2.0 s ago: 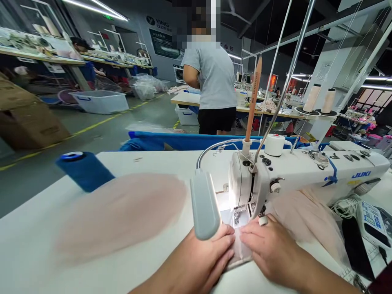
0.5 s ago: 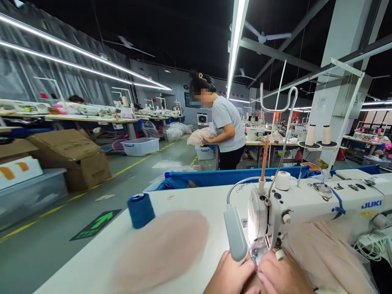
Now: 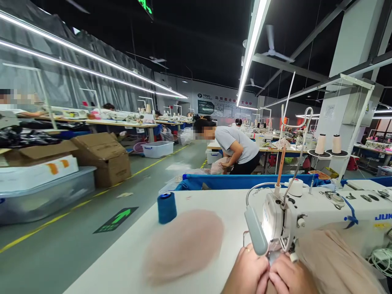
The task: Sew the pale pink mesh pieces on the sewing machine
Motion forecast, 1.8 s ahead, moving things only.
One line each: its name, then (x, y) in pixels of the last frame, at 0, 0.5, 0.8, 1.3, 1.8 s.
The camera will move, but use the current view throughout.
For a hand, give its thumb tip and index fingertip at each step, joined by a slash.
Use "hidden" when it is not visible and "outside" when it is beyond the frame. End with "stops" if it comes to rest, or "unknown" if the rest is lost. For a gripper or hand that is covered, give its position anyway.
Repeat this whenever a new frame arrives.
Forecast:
pale pink mesh piece: (271, 270) (269, 274) (270, 266) (273, 278) (272, 291)
left hand: (264, 273)/(264, 279) (262, 271)/(264, 282) (266, 265)/(269, 277) (267, 265)/(266, 281) unknown
right hand: (274, 270)/(273, 280) (277, 270)/(273, 279) (278, 265)/(275, 275) (277, 272)/(276, 283) (280, 289)/outside

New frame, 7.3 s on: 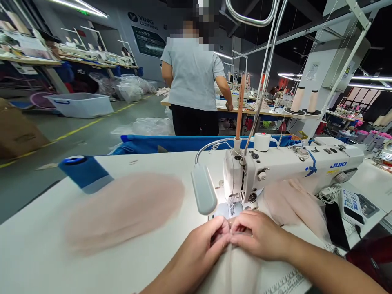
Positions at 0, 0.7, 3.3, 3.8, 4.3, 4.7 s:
pale pink mesh piece: (232, 257) (233, 253) (234, 255) (236, 250) (236, 240) (235, 235)
left hand: (229, 232)/(222, 244) (231, 233)/(231, 241) unknown
right hand: (228, 245)/(234, 237) (233, 232)/(236, 233) (240, 235)/(241, 239) (241, 226)/(237, 229) (245, 227)/(236, 230) (246, 223)/(237, 223)

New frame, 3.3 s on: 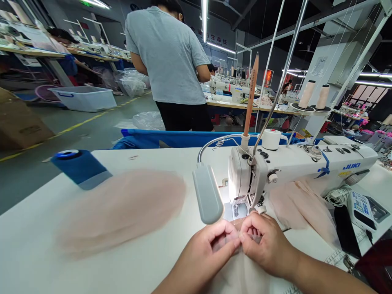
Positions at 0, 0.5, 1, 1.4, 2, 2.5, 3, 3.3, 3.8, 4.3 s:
pale pink mesh piece: (239, 258) (240, 252) (240, 241) (239, 237) (238, 240) (238, 222) (237, 223) (237, 225) stops
right hand: (244, 237)/(246, 242) (245, 227)/(241, 230) (249, 228)/(240, 231) (250, 223)/(241, 223) (243, 276)/(244, 255) (250, 218)/(252, 225) (251, 218)/(251, 227) (250, 220)/(251, 229) (253, 218)/(254, 236) (253, 217)/(253, 234)

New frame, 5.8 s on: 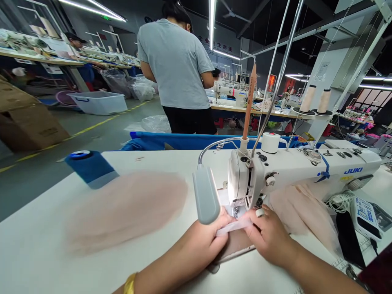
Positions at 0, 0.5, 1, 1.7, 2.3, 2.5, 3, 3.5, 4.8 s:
pale pink mesh piece: (236, 225) (235, 226) (234, 227) (235, 224) (237, 240) (237, 240) (237, 237) (236, 230) (242, 233)
left hand: (223, 232)/(233, 233) (228, 223)/(229, 235) (230, 222)/(230, 234) unknown
right hand: (246, 222)/(241, 230) (246, 221)/(239, 228) (246, 222)/(237, 229) (246, 218)/(239, 227) (243, 253)/(251, 254) (244, 251)/(251, 252) (243, 241)/(243, 242) (245, 235)/(243, 237) (258, 226)/(251, 233)

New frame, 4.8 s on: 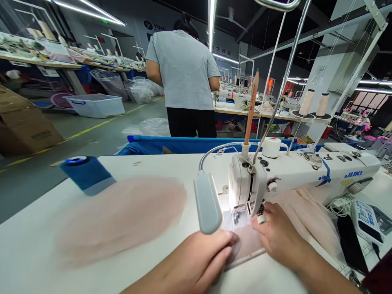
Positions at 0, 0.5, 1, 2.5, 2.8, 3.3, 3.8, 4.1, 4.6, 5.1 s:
pale pink mesh piece: (243, 240) (241, 245) (239, 242) (237, 234) (239, 243) (239, 241) (237, 234) (237, 226) (229, 237) (205, 275)
left hand: (226, 249)/(234, 256) (230, 248)/(236, 262) (228, 234)/(237, 242) (236, 232)/(233, 240) (227, 253)/(232, 269) (226, 241)/(234, 250) (225, 236)/(235, 243) (225, 231)/(232, 230) (214, 223)/(203, 246) (201, 249)/(197, 257)
right hand: (260, 232)/(252, 239) (253, 244)/(247, 252) (257, 239)/(246, 243) (246, 230)/(242, 242) (246, 251)/(251, 260) (248, 242)/(241, 248) (249, 237)/(239, 239) (248, 233)/(239, 229) (247, 239)/(234, 240) (223, 272)/(197, 279)

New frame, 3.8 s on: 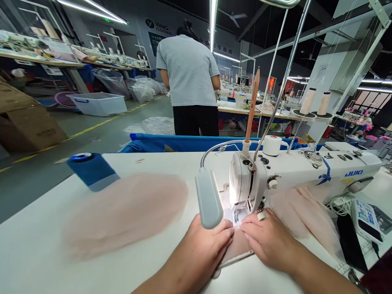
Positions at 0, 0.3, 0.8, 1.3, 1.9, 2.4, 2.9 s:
pale pink mesh piece: (237, 230) (237, 223) (229, 233) (205, 269) (223, 255) (219, 253) (221, 252)
left hand: (226, 232)/(235, 239) (225, 227)/(233, 227) (215, 220)/(204, 241) (202, 245)/(199, 252) (217, 240)/(216, 237) (224, 242)/(214, 241) (224, 237)/(214, 239)
right hand: (249, 234)/(239, 235) (248, 230)/(239, 225) (247, 235)/(234, 236) (223, 267)/(198, 273) (230, 268)/(242, 268) (230, 261)/(235, 265) (225, 259)/(243, 258)

